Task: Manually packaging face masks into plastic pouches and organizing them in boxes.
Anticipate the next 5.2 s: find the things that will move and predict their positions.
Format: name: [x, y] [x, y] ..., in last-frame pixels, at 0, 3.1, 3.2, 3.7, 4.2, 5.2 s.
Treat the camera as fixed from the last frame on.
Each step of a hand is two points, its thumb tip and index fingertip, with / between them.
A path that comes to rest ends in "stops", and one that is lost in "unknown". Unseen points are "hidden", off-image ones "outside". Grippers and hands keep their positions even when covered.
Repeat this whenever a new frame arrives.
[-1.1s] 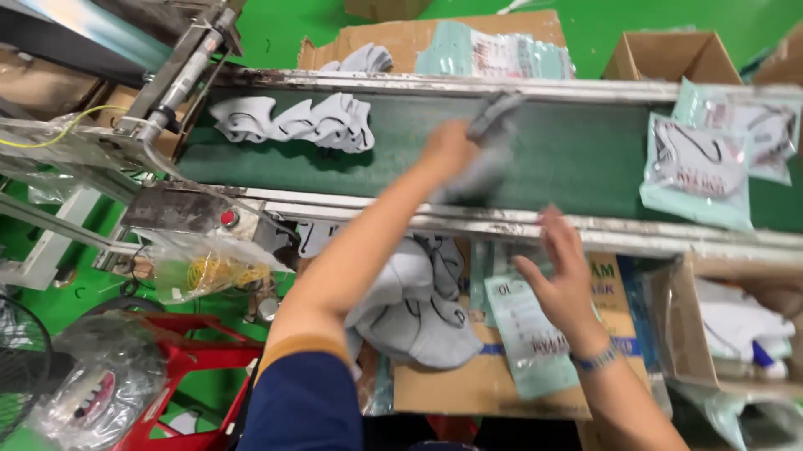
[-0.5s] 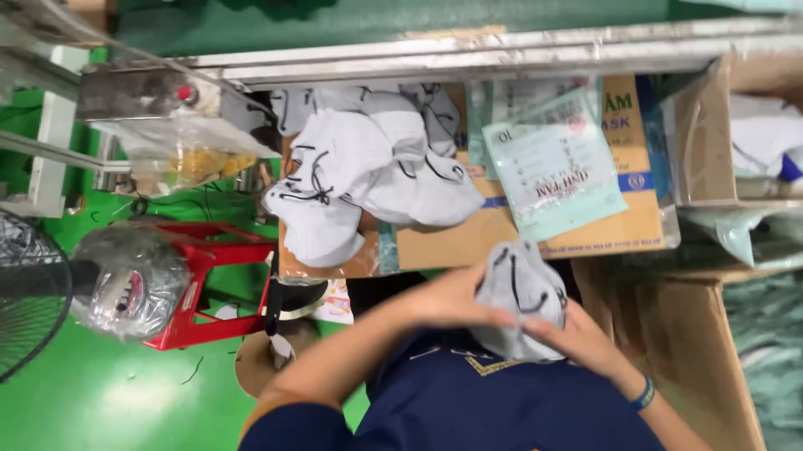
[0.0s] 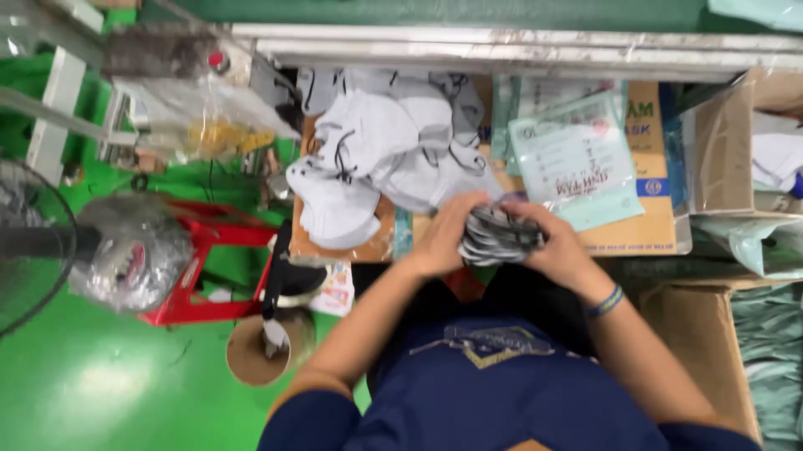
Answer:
mint green printed plastic pouch: [575, 163] [597, 320] [581, 315] [638, 362] [726, 66] outside
stack of grey face masks: outside outside outside outside outside [552, 91]
left hand: [489, 245]/[485, 194] [512, 268]/[523, 241] [507, 269]/[515, 249] [535, 304]/[526, 290] [451, 109]/[442, 75] [539, 116]/[503, 29]
right hand: [512, 251]/[508, 201] [635, 335]/[637, 321] [621, 333]/[629, 328] [647, 334]/[644, 330] [752, 106]/[760, 104] [533, 151]/[570, 108]

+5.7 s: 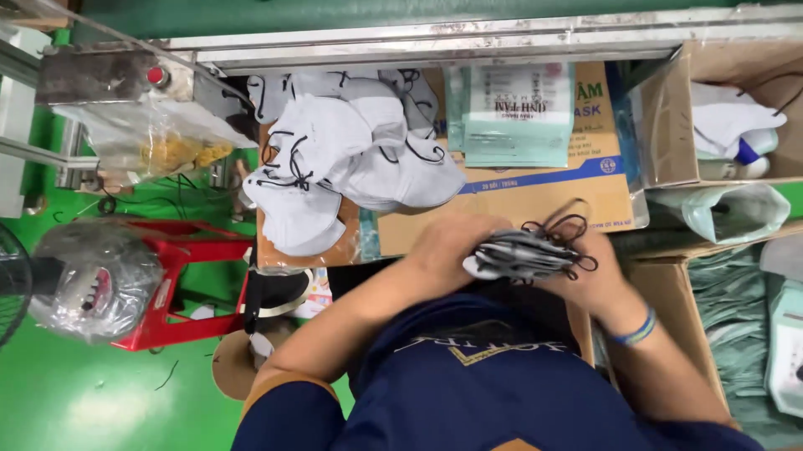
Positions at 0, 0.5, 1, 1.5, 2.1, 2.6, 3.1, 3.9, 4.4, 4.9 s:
stack of grey face masks: [524, 254] [496, 230] [484, 261] [516, 258] [492, 203] [520, 151] hidden hidden hidden hidden
mint green printed plastic pouch: [517, 115] [517, 115] [517, 115] [524, 135] [552, 186] [547, 130] [545, 251] [546, 270] [544, 264] outside
left hand: [498, 273]/[506, 236] [488, 244]/[482, 195] [461, 238]/[475, 216] [500, 254]/[506, 219] [465, 211]/[478, 193] [492, 187]/[500, 172] [515, 267]/[513, 254] [499, 279]/[488, 266] [500, 253]/[491, 240] [295, 6]/outside
right hand: [524, 268]/[527, 238] [507, 239]/[504, 211] [546, 185]/[533, 167] [532, 184]/[535, 176] [539, 176]/[526, 167] [501, 204]/[501, 157] [557, 253]/[547, 236] [577, 270]/[564, 253] [594, 241]/[581, 230] [623, 88]/[638, 66]

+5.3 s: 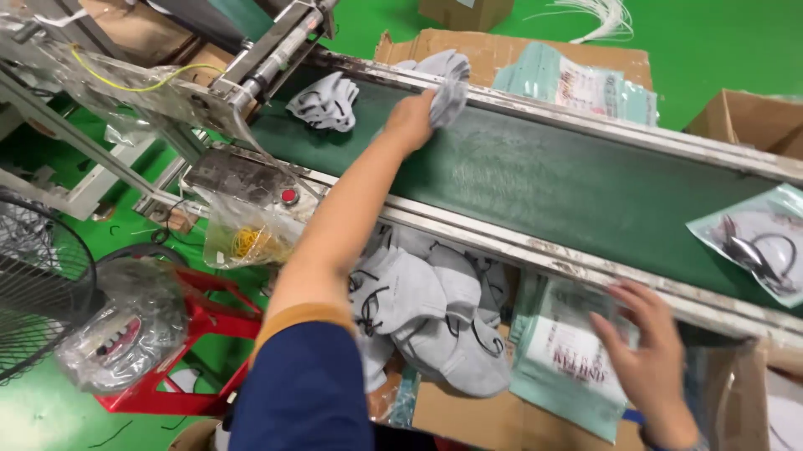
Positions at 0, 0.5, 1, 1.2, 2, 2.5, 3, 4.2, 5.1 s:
stack of grey face masks: [445, 100] [557, 375] [547, 430] [535, 437] [550, 444] outside outside [529, 404] hidden
mint green printed plastic pouch: [575, 355] [575, 355] [575, 355] [575, 355] [575, 355] [575, 355] [581, 339] [615, 377] outside
left hand: [436, 123]/[433, 94] [522, 393]/[527, 296] [516, 428]/[538, 372] [513, 436]/[529, 382] [515, 410]/[529, 383] outside/[546, 386] [513, 436]/[532, 394] [508, 374]/[520, 359] outside/[548, 441]
right hand: [597, 320]/[611, 290] [556, 398]/[565, 375] [536, 441]/[558, 388] [536, 428]/[546, 393] outside/[595, 398] [550, 444]/[559, 407] [578, 400]/[574, 379] [580, 394]/[577, 365] outside

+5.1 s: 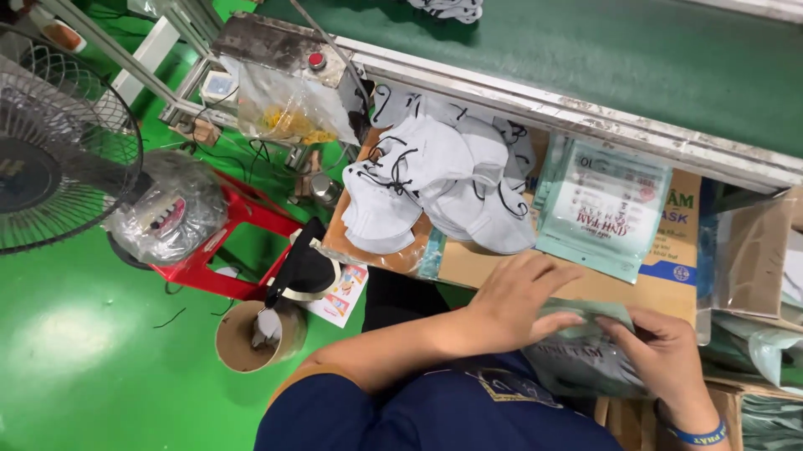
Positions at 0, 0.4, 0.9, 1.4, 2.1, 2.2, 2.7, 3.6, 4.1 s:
mint green printed plastic pouch: [583, 348] [580, 350] [630, 303] outside outside outside outside hidden hidden
stack of grey face masks: [448, 9] [448, 9] [448, 9] outside [651, 172] [619, 214] [569, 265] [573, 277] [559, 330]
left hand: [570, 318]/[572, 282] [552, 324]/[560, 310] [562, 245]/[560, 227] [449, 32]/outside [573, 214]/[575, 119] [566, 240]/[590, 135] [543, 287]/[557, 231] [545, 279]/[563, 246] [532, 315]/[562, 294]
right hand: [607, 326]/[603, 316] [629, 328]/[621, 316] [686, 280]/[681, 274] unknown

